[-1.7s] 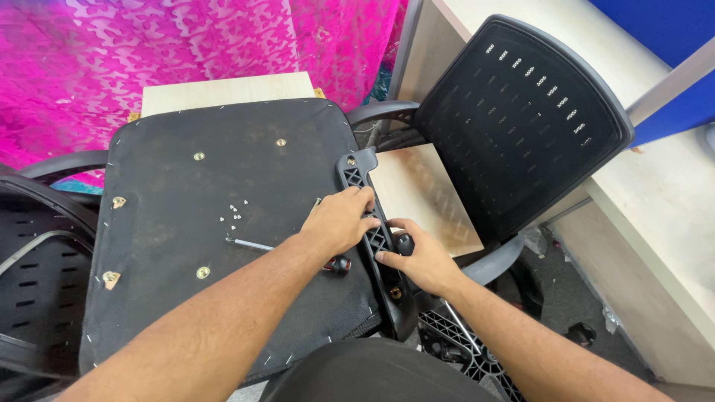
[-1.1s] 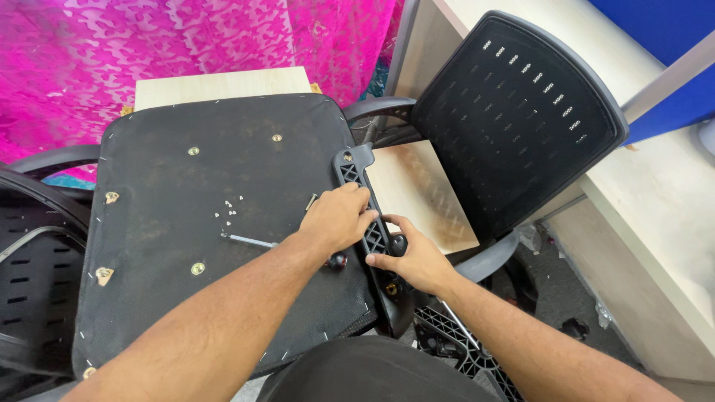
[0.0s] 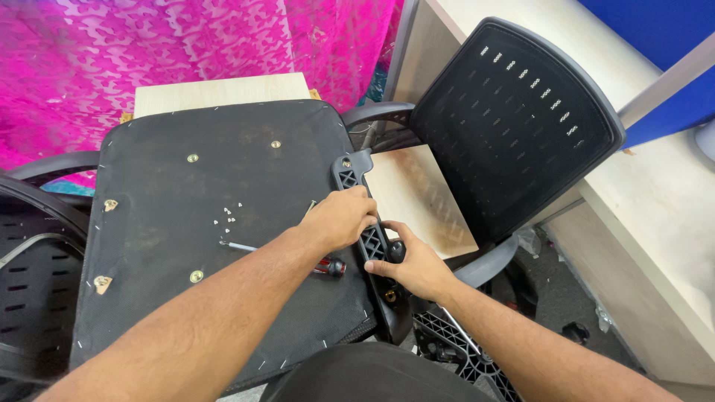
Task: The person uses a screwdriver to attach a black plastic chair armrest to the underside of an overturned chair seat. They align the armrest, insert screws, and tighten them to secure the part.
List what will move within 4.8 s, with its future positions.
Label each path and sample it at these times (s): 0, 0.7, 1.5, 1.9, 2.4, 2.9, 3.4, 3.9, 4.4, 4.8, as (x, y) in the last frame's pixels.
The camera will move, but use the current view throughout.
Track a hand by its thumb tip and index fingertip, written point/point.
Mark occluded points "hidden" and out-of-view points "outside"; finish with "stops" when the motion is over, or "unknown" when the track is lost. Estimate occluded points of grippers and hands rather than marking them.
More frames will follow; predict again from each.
black-handled screwdriver: (397, 252) (396, 250) (388, 96) (361, 103) (358, 101) (358, 100) (360, 102) (362, 84) (353, 104) (351, 111)
left hand: (373, 219)/(372, 214) (297, 198)/(288, 198) (327, 203)/(317, 185) (376, 239)/(366, 202) (373, 241)/(367, 203) (373, 240)/(366, 202) (370, 232)/(362, 196) (349, 129)/(353, 120) (359, 132)/(354, 128) (357, 134)/(351, 127)
right hand: (367, 269)/(385, 221) (368, 265)/(380, 223) (391, 72)/(399, 47) (362, 91)/(358, 60) (360, 89)/(348, 52) (364, 88)/(348, 55) (354, 91)/(351, 64) (348, 72)/(352, 67) (345, 57)/(346, 83) (348, 49)/(345, 84)

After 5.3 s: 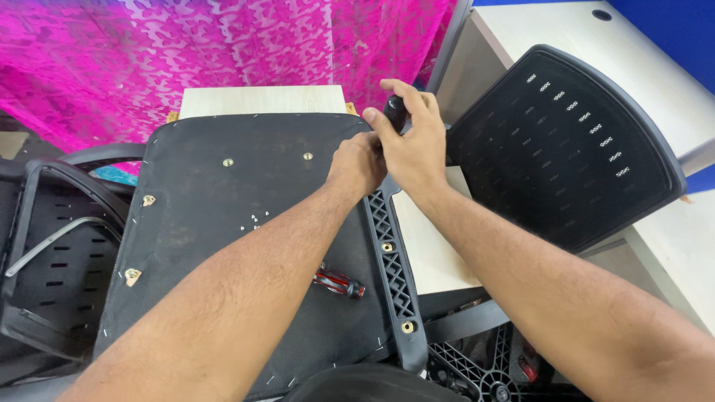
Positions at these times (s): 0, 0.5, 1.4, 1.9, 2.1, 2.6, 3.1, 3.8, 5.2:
left hand: (386, 156)/(390, 145) (394, 167)/(382, 146) (341, 225)/(336, 204) stops
right hand: (367, 111)/(385, 86) (376, 122)/(384, 97) (397, 112)/(394, 92) (391, 108)/(389, 81) (381, 113)/(391, 89) (392, 112)/(387, 88) stops

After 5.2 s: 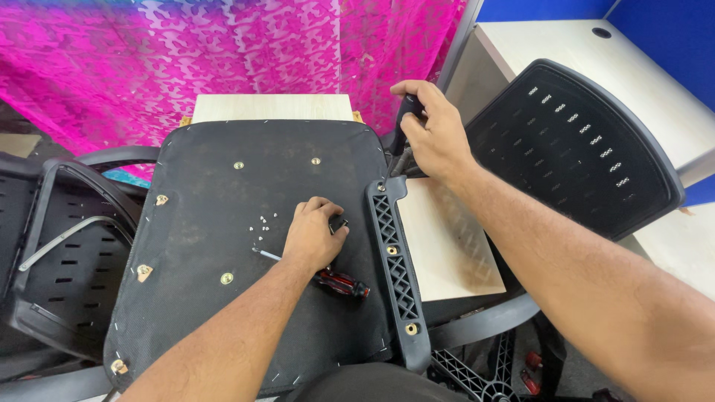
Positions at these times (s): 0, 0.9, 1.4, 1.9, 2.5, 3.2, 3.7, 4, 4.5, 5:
black-handled screwdriver: (402, 124) (400, 125) (397, 123) (447, 254) (430, 259) stops
left hand: (344, 230)/(339, 211) (344, 231)/(338, 211) (344, 231)/(339, 212) (369, 196)/(364, 178) (384, 187)/(386, 180) (385, 185)/(381, 182) (387, 185)/(382, 173) (386, 190)/(385, 182) stops
right hand: (397, 113)/(394, 88) (399, 117)/(392, 90) (396, 117)/(388, 89) (402, 206)/(407, 225) (386, 221)/(395, 231) stops

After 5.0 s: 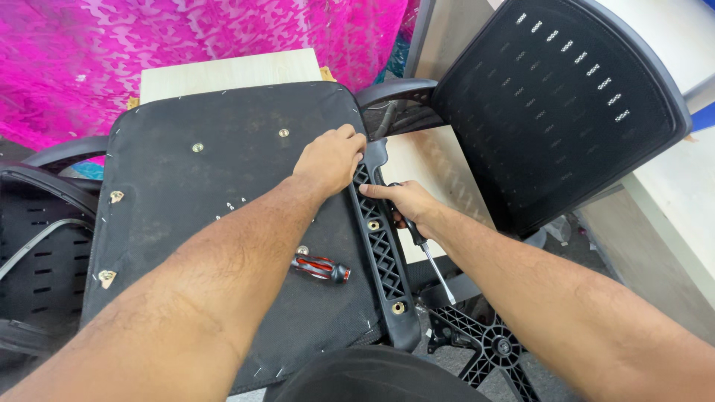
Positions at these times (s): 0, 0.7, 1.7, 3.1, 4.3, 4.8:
left hand: (360, 158)/(358, 152) (367, 149)/(354, 138) (364, 158)/(360, 152) (366, 138)/(348, 143) (366, 155)/(355, 147) (363, 154)/(356, 150)

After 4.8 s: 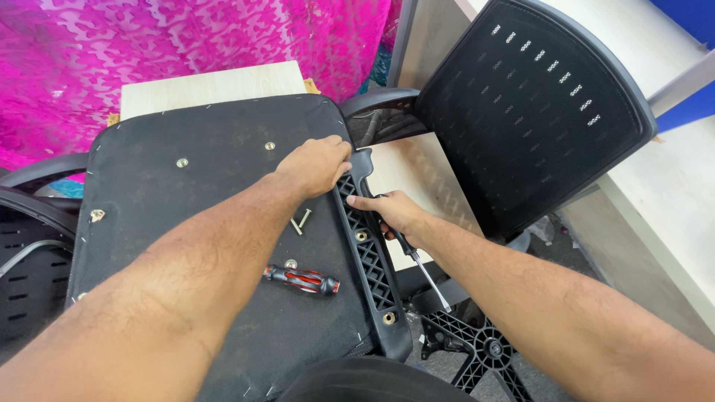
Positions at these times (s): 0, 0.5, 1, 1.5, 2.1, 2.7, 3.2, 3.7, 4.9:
black plastic armrest: (366, 251) (370, 250) (361, 246) (359, 251) (413, 247) (312, 71) (189, 172) (198, 193) (183, 172)
black-handled screwdriver: (403, 242) (406, 243) (402, 253) (413, 245) (429, 234) (491, 66) (298, 110) (255, 155) (157, 270)
long metal bolt: hidden (317, 146) (259, 214) (278, 223) stops
left hand: (349, 166)/(342, 162) (307, 135)/(300, 144) (262, 194)/(259, 198) (184, 183)/(183, 184) (147, 237)/(147, 233) (31, 63)/(60, 53) (82, 147)/(87, 151) (105, 182)/(97, 177) (178, 287)/(171, 314)
right hand: (347, 203)/(365, 220) (351, 202)/(363, 219) (351, 223)/(367, 208) (340, 277)/(374, 229) (400, 256)/(409, 241) (354, 129)/(312, 32) (253, 182)/(186, 153) (235, 179)/(213, 144) (315, 225)/(312, 216)

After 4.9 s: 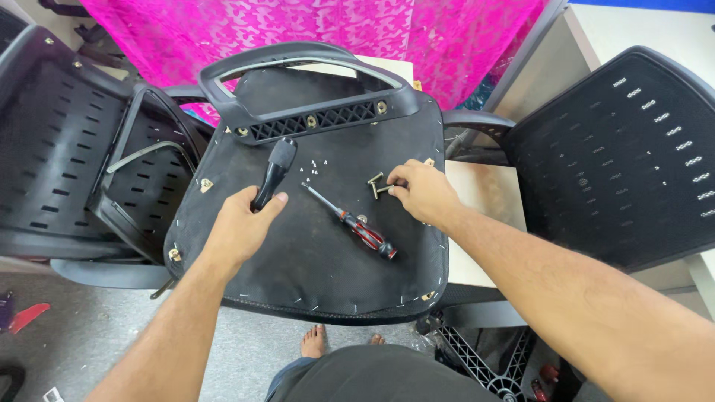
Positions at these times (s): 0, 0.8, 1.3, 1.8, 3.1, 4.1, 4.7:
black-handled screwdriver: (271, 179) (281, 207) (278, 222) (282, 225) (279, 220) stops
long metal bolt: (374, 190) (448, 283) (422, 306) (419, 306) (439, 301) (430, 300) (428, 302)
left hand: (282, 197)/(268, 217) (287, 229)/(274, 232) (282, 244)/(272, 251) (285, 248)/(275, 255) (282, 245)/(272, 255) stops
right hand: (393, 192)/(392, 185) (451, 276)/(455, 266) (433, 292)/(438, 280) (428, 287)/(433, 279) (432, 288)/(436, 282) (432, 289)/(434, 285) (430, 295)/(435, 281)

